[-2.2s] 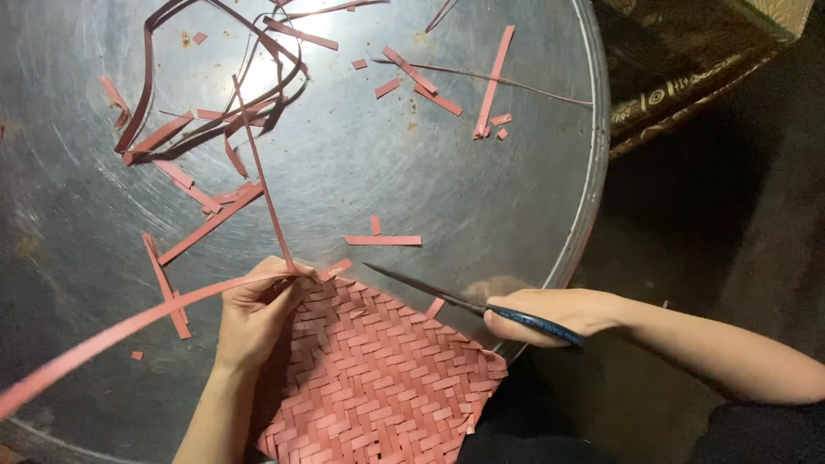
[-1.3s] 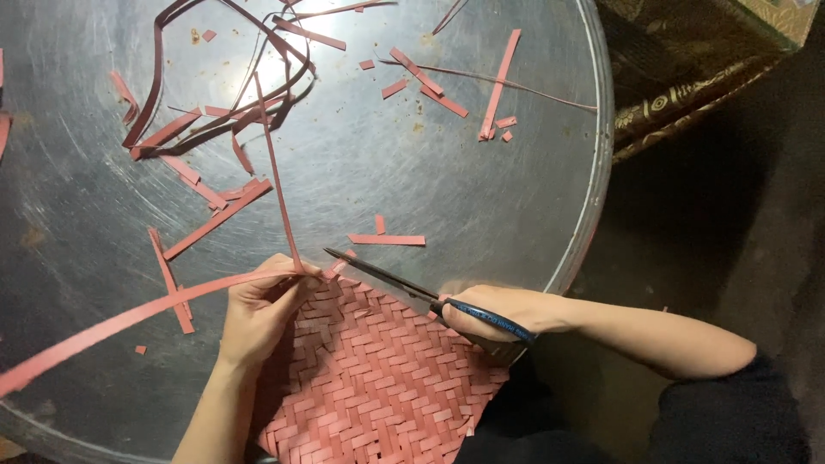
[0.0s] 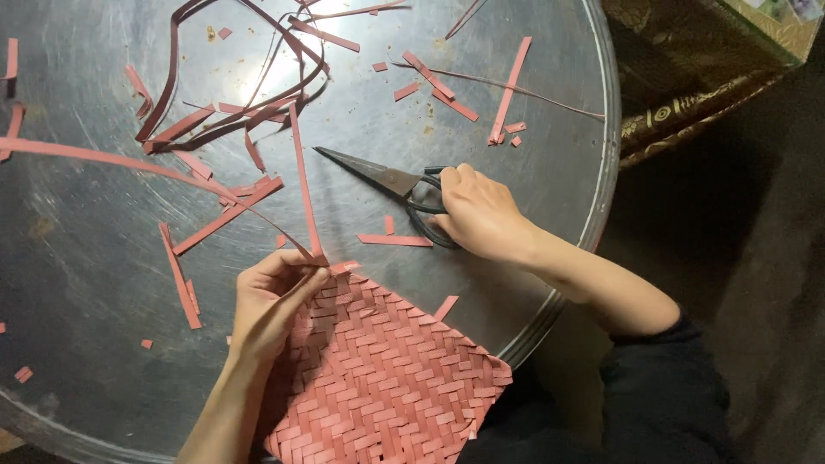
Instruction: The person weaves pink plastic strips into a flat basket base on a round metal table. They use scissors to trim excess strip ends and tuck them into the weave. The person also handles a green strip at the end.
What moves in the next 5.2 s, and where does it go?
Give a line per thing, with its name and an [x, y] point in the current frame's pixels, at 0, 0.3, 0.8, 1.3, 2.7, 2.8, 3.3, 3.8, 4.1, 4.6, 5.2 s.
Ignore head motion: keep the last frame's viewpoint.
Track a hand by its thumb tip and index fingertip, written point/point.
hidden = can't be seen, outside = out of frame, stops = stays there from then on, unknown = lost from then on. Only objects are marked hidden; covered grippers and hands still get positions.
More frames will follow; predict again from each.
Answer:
long pink plastic strip: [103, 157] [108, 98] [110, 64] [109, 130] [124, 117] [113, 173] [107, 192] [266, 50] [204, 32] [313, 202] [299, 360]
left hand: [333, 269]/[325, 261] [330, 269]/[323, 259] [331, 268]/[324, 256] [341, 280]/[324, 261] [348, 281]/[318, 264] [350, 282]/[320, 264] [355, 279]/[324, 265] [352, 293]/[341, 264] [340, 293]/[332, 259] [337, 275]/[339, 263] [346, 289]/[343, 285]
right hand: [439, 220]/[453, 198] [432, 215]/[445, 192] [362, 262]/[360, 264] [347, 256]/[350, 260] [351, 271]/[343, 277] [348, 269]/[344, 275] [348, 264]/[347, 274] [343, 257]/[360, 265] [347, 260]/[356, 271] [347, 273]/[351, 277] [334, 264]/[330, 256]

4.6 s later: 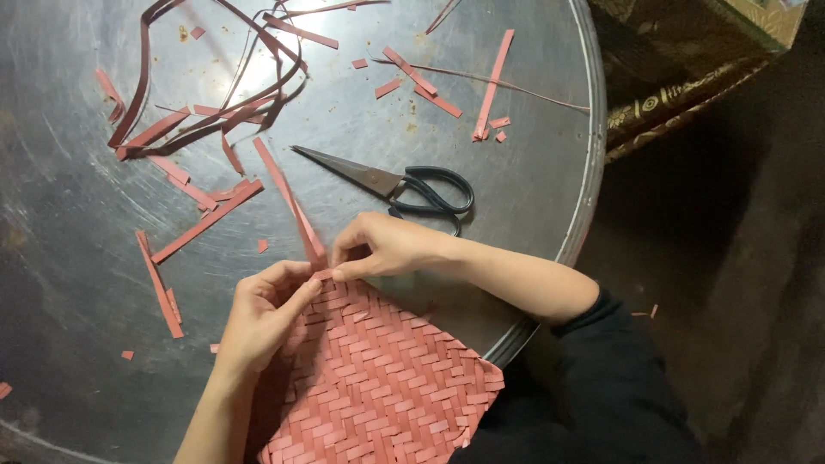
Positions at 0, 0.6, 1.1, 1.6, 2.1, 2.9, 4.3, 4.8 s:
pink woven basket base: [367, 383] [377, 389] [369, 399] [361, 411] [371, 389] [371, 387] [363, 378] [361, 378]
black-handled scissors: [396, 187] [396, 187] [396, 187] [396, 187] [396, 187] [396, 187] [397, 187] [474, 260]
long pink plastic strip: [294, 206] [284, 368] [330, 425] [333, 437] [350, 416] [329, 417] [323, 418] [315, 418]
left hand: [321, 280]/[324, 268] [331, 293]/[328, 290] [317, 277]/[331, 265] [320, 272]/[326, 266] [335, 291]/[327, 272] [337, 300]/[291, 262] [345, 313]/[323, 339] [340, 317]/[339, 339]
right hand: [331, 278]/[336, 282] [318, 269]/[313, 261] [337, 292]/[337, 298] [342, 328]/[325, 300] [333, 285]/[328, 287] [322, 276]/[336, 271] [451, 208]/[442, 205] [472, 283]/[496, 272]

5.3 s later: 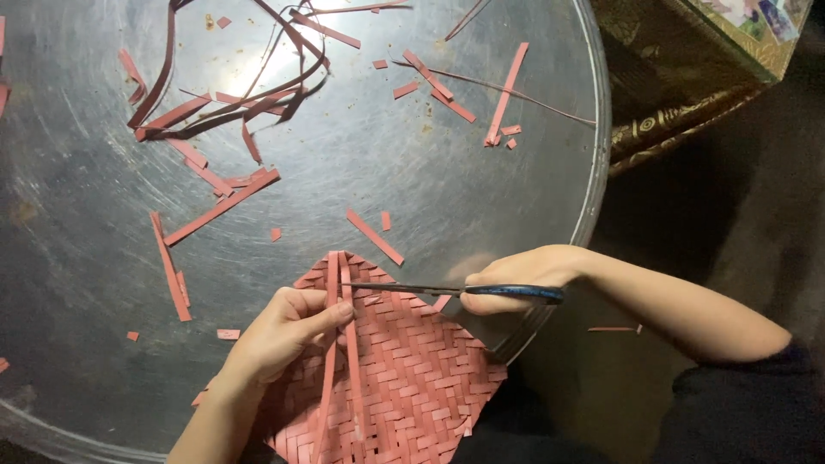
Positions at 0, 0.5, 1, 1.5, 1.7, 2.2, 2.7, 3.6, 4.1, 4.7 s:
pink woven basket base: [369, 374] [369, 372] [368, 371] [364, 370] [361, 370] [362, 369] [363, 369] [351, 364] [351, 364] [372, 342]
black-handled scissors: [458, 291] [430, 284] [428, 285] [427, 281] [424, 281] [421, 281] [422, 283] [463, 194] [430, 162] [424, 161]
long pink plastic strip: [324, 412] [337, 410] [330, 410] [315, 412] [311, 412] [308, 412] [309, 411] [139, 339] [17, 287] [85, 194]
left hand: [353, 305]/[351, 330] [356, 302]/[335, 341] [353, 300]/[317, 333] [344, 299]/[340, 332] [342, 301]/[335, 335] [344, 305]/[342, 340] [346, 304]/[342, 339] [150, 247]/[124, 227] [196, 158]/[195, 118] [330, 253]/[335, 220]
right hand: [471, 308]/[499, 297] [437, 305]/[475, 297] [427, 303]/[476, 295] [421, 303]/[474, 282] [421, 303]/[470, 292] [424, 301]/[470, 290] [425, 303]/[469, 292] [466, 231]/[496, 206] [449, 193]/[470, 173] [366, 209]/[372, 212]

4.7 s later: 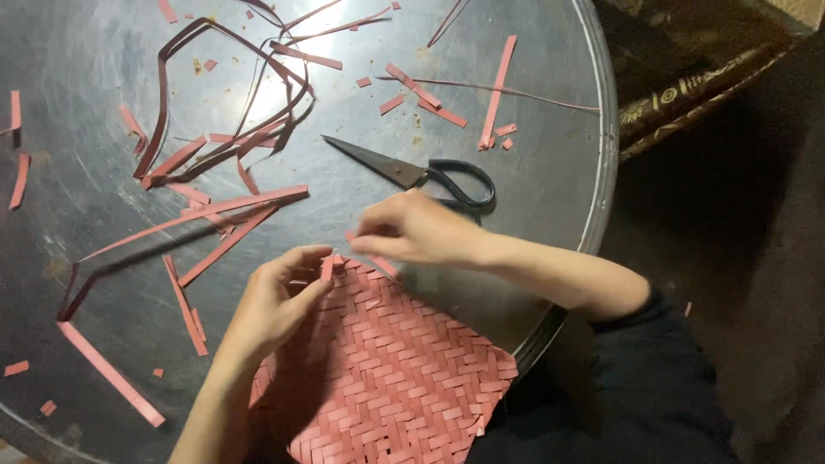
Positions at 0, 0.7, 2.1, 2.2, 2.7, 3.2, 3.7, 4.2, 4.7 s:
pink woven basket base: [380, 370] [374, 377] [385, 386] [385, 386] [388, 386] [384, 387] stops
left hand: [330, 286]/[333, 251] [336, 298]/[345, 259] [346, 305]/[350, 265] [347, 308]/[348, 265] [347, 305]/[346, 262] [350, 313]/[350, 266] [342, 293]/[360, 284] [351, 304]/[350, 266] [355, 301]/[361, 285]
right hand: [354, 244]/[363, 244] [336, 283]/[330, 271] [349, 280]/[338, 275] [345, 279]/[337, 275] [357, 273]/[351, 270] [351, 277]/[343, 262] [345, 288]/[343, 281] [349, 300]/[347, 290] [331, 272]/[323, 284]

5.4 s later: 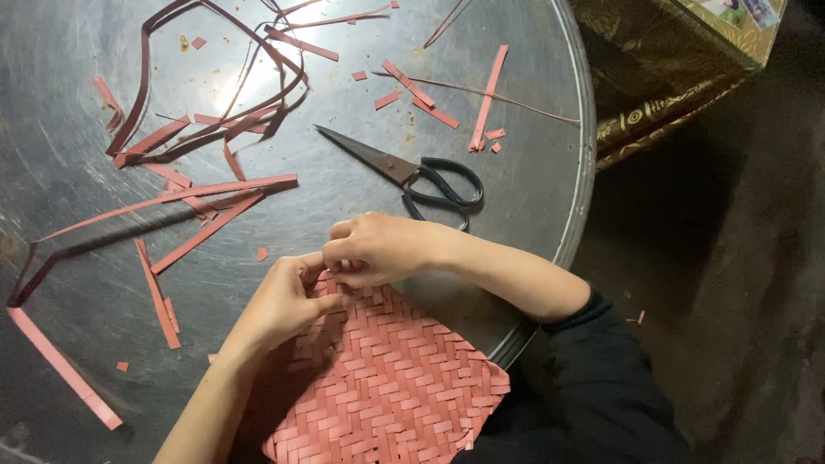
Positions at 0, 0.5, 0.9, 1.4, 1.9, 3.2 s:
pink woven basket base: [373, 380] [370, 382] [367, 379] [365, 384] [368, 386] [351, 343]
left hand: [352, 309]/[345, 292] [344, 308]/[339, 289] [345, 308]/[349, 305] [332, 283]/[358, 274] [340, 296]/[351, 299] [253, 246]/[249, 291]
right hand: [342, 278]/[334, 270] [334, 279]/[340, 283] [343, 288]/[337, 275] [340, 290]/[332, 278] [339, 291]/[338, 276] [349, 271]/[386, 244]

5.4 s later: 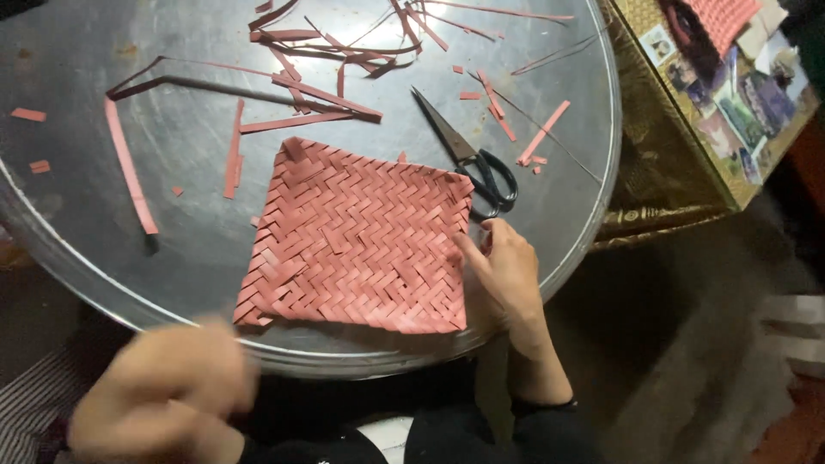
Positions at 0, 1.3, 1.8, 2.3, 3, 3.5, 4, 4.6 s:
pink woven basket base: [357, 241] [346, 243] [347, 234] [354, 222] [354, 220] [350, 209] [336, 207] [335, 206]
left hand: [213, 381]/[222, 351] [252, 299]/[241, 263] [249, 279]/[248, 242] [262, 245]/[268, 211] [270, 230]/[275, 206] [299, 228]/[287, 189] [416, 281]/[429, 276] [421, 281]/[434, 274]
right hand: [454, 238]/[480, 235] [438, 275]/[445, 246] [433, 264]/[431, 240] [423, 263]/[433, 247] [451, 236]/[452, 245] [473, 235]/[474, 238] [451, 254]/[454, 247] [450, 262]/[449, 255]

